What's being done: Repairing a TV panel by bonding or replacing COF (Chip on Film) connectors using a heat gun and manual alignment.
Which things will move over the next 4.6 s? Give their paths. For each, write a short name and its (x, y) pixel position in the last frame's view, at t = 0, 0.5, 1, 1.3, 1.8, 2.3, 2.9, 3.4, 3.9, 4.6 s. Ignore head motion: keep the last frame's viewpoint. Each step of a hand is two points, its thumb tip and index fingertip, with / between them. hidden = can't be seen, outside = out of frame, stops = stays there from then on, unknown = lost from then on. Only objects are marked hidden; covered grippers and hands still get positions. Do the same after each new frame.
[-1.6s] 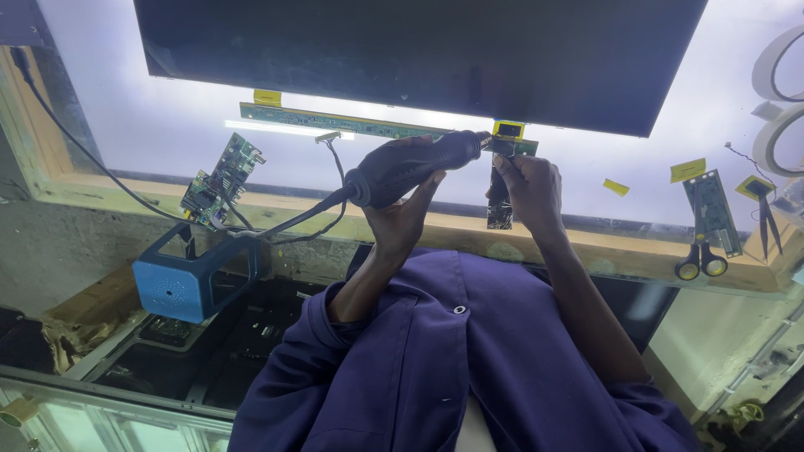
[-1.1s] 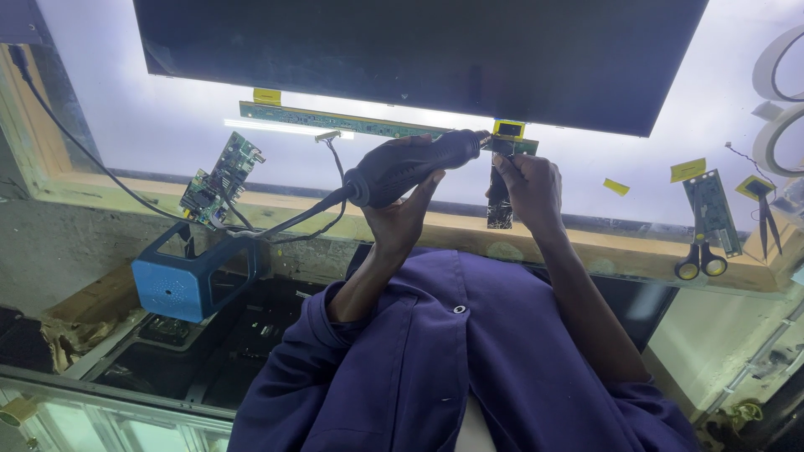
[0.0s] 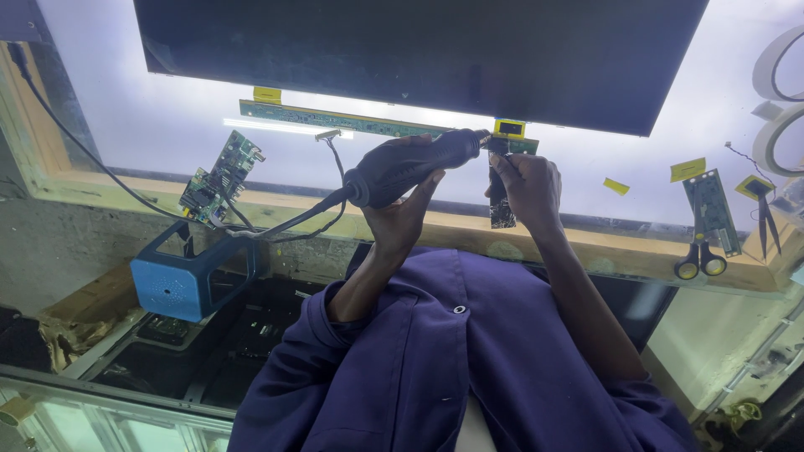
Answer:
black heat gun: (412, 163) (397, 160) (399, 154) (401, 147) (418, 138) (437, 124) stops
flat black tool with white-streaked wrapping: (500, 198) (516, 205) (506, 202) stops
left hand: (444, 168)/(405, 138) (421, 168)/(387, 143) (434, 153)/(395, 123) (440, 149)/(398, 119) (454, 143)/(425, 116) (469, 134)/(441, 102) stops
right hand: (493, 153)/(498, 185) (515, 201)/(524, 193) (528, 165)/(533, 143) (524, 157)/(521, 136) (523, 136)/(520, 135) stops

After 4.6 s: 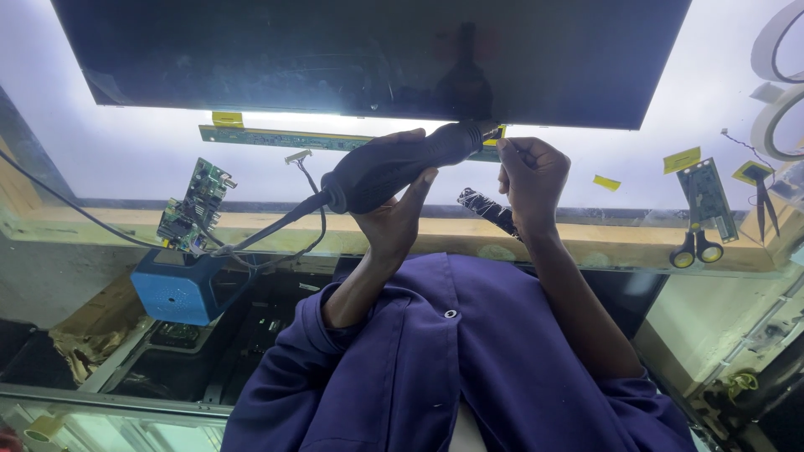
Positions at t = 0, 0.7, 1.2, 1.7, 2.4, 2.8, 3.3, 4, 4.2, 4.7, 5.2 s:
black heat gun: (402, 164) (398, 166) (396, 167) (391, 170) (389, 172) (386, 173) (384, 175) (382, 177) stops
left hand: (437, 164)/(407, 140) (433, 170)/(398, 141) (430, 167)/(397, 143) (429, 172)/(393, 145) (425, 173)/(389, 147) (422, 175)/(387, 150) (416, 175)/(380, 150) (415, 175)/(382, 151) (415, 174)/(379, 152) stops

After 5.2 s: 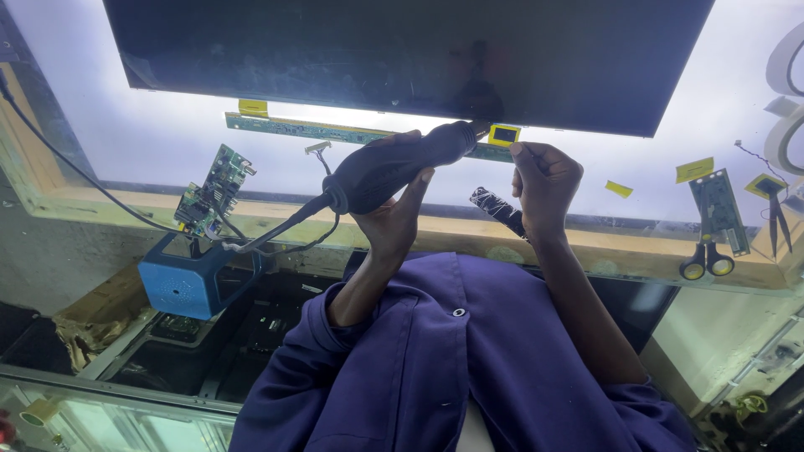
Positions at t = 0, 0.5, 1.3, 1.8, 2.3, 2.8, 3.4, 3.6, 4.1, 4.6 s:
black heat gun: (401, 164) (400, 167) (391, 181) (253, 312) (113, 403) (39, 394) outside outside outside outside
yellow COF film with black chip: (504, 134) (504, 135) (505, 137) (514, 218) (500, 316) (487, 328) (491, 279) (534, 216) (508, 264) (463, 299)
left hand: (433, 167)/(398, 139) (431, 167)/(396, 139) (430, 170)/(393, 147) (305, 239)/(243, 220) (127, 376)/(72, 355) (55, 397)/(23, 369) outside outside outside outside
right hand: (516, 145)/(511, 145) (516, 146)/(512, 144) (518, 147)/(513, 147) (532, 227)/(523, 232) (524, 333)/(525, 323) (504, 346)/(501, 350) (505, 298)/(507, 299) (544, 238)/(535, 255) (516, 311)/(512, 281) (476, 320)/(472, 336)

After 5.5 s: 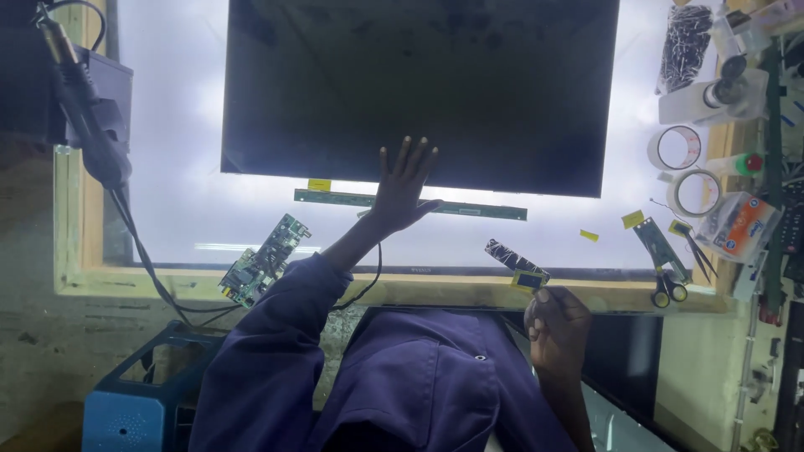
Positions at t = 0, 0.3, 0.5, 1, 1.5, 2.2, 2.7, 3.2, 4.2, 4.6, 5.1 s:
flat black tool with white-streaked wrapping: (515, 261) (515, 261) (515, 261) (515, 261) (515, 261) (515, 261) (514, 258) (575, 266) (631, 278) stops
yellow COF film with black chip: (529, 281) (529, 280) (528, 277) (532, 280) (535, 281) (524, 262) (470, 262) (490, 259) (498, 256) stops
black TV panel with green driver strip: (417, 82) (422, 85) (423, 85) (423, 82) (417, 71) (444, 64) stops
small white cotton wad: (665, 177) (665, 177) (665, 177) (665, 177) (665, 177) (665, 177) (665, 177) (665, 177) (642, 190) (620, 239) (615, 245)
left hand: (447, 201)/(436, 150) (442, 204)/(437, 154) (442, 203)/(437, 153) (443, 196)/(436, 147) (439, 176)/(432, 127) (513, 280)/(509, 260) (463, 266)/(460, 262) (482, 261)/(476, 256) (536, 258)/(542, 248) (645, 250)/(655, 229) (643, 250)/(642, 240)
right hand: (539, 292)/(534, 298) (542, 294)/(534, 287) (542, 293)/(532, 285) (545, 296)/(537, 289) (547, 295)/(537, 291) (534, 274)/(527, 272) (521, 268)/(534, 255) (590, 270)/(597, 269) (671, 187)/(661, 187) (643, 238)/(634, 232) (634, 247)/(631, 240)

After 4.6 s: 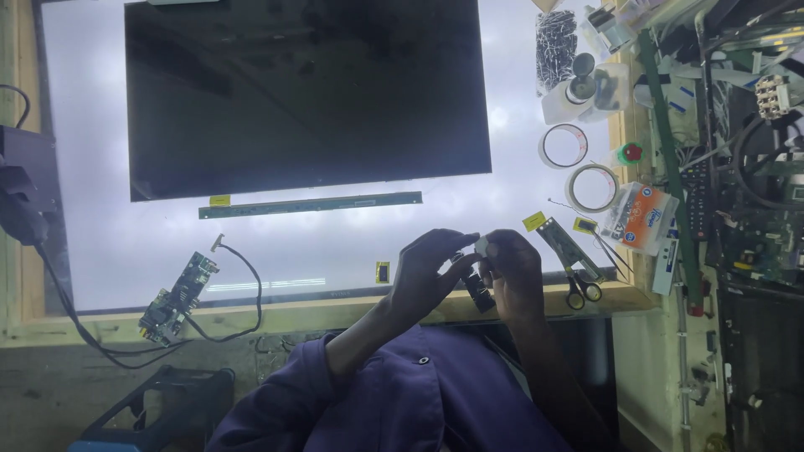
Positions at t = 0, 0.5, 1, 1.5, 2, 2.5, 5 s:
yellow COF film with black chip: (382, 272) (382, 272) (382, 272) (382, 272) (382, 272) (382, 272) (371, 257)
small white cotton wad: (484, 247) (477, 254) (472, 251) (509, 201) (495, 236) (617, 73) (387, 267)
left hand: (475, 257)/(477, 236) (471, 257)/(470, 247) (465, 253)/(464, 249) (475, 218)/(474, 208) (483, 237)/(482, 236) (565, 304)/(570, 273) (367, 275)/(367, 275)
right hand: (490, 245)/(485, 239) (478, 255)/(476, 248) (471, 247)/(466, 246) (506, 197)/(506, 202) (491, 235)/(487, 234) (624, 79)/(617, 87) (461, 238)/(463, 245)

